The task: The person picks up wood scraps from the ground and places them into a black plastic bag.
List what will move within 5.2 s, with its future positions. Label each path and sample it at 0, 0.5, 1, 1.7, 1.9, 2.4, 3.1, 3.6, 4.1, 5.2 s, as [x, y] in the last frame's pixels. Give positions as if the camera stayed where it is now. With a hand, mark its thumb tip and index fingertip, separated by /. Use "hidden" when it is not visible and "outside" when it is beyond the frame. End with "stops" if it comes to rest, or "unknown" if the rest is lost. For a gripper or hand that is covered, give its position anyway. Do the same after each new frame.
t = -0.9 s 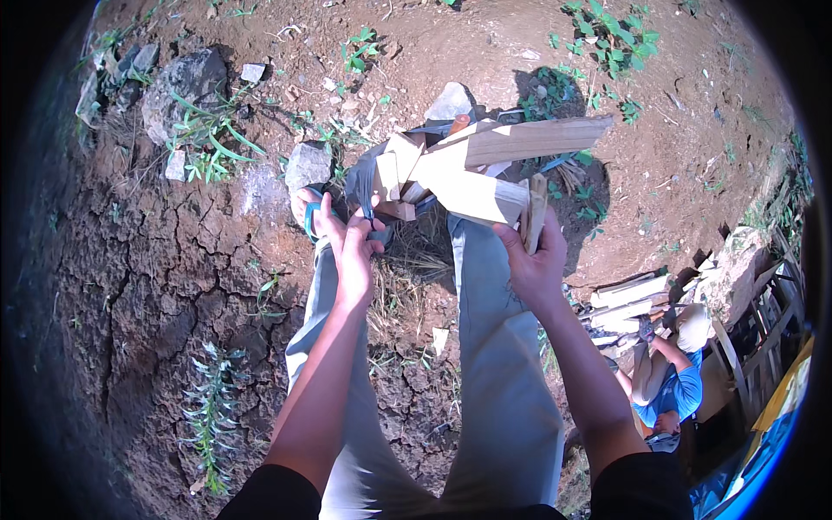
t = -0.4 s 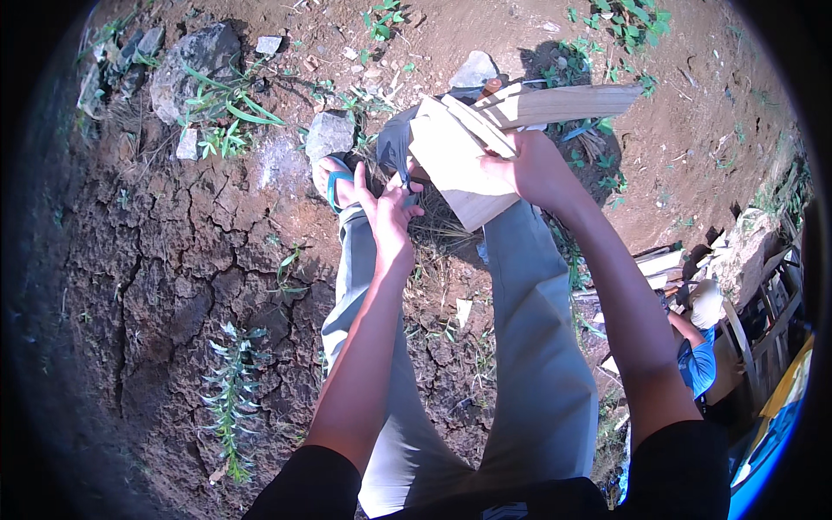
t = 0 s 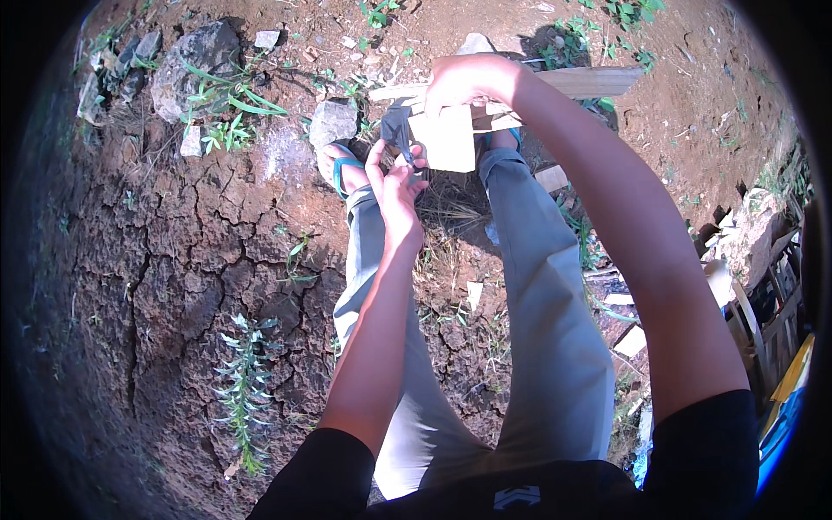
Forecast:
black plastic bag filled with wood scraps: [413, 127] [430, 121] [426, 117] [427, 119] [425, 122] [438, 117] [423, 123] [426, 121] [430, 124] [474, 124]
bunch of thin wood strips: [422, 91] [416, 47] [494, 1] [466, 59] [456, 68] [483, 65] [475, 68] [484, 67] [494, 77] [468, 80]
left hand: [402, 166]/[381, 144] [416, 165]/[395, 148] [421, 171]/[406, 157] [429, 169]/[415, 154] [424, 171]/[412, 156] [430, 168]/[416, 153] [434, 168]/[417, 154] [434, 169]/[420, 154] [434, 169]/[418, 153] [414, 174]/[395, 152]
right hand: [436, 120]/[452, 109] [413, 75]/[432, 60] [465, 17]/[488, 4] [466, 77]/[471, 69] [456, 94]/[455, 77] [476, 92]/[468, 82] [478, 102]/[469, 101] [480, 59]/[479, 63] [489, 74]/[484, 73] [559, 205]/[569, 194]

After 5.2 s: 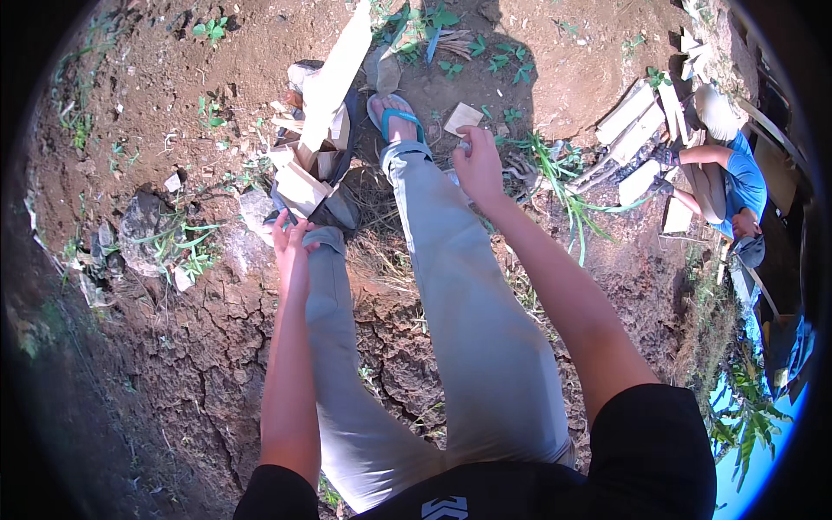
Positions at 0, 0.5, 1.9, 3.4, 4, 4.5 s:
black plastic bag filled with wood scraps: [322, 146] [315, 148] [299, 161] [314, 140] [304, 148] [337, 127]
bunch of thin wood strips: [289, 120] [266, 115] [278, 117] [283, 109] [283, 102] [316, 73]
small flat square wood piece: [463, 120] [445, 125] [331, 155] [338, 157] [344, 158] [378, 130]
left hand: [297, 225]/[282, 214] [302, 227]/[281, 219] [315, 222]/[295, 214] [313, 223]/[298, 213] [325, 221]/[305, 212] [331, 221]/[322, 211]
right hand: [448, 152]/[452, 134] [452, 132]/[461, 120] [336, 168]/[343, 163] [352, 94]/[344, 84] [353, 78]/[342, 78] [389, 65]/[376, 69]

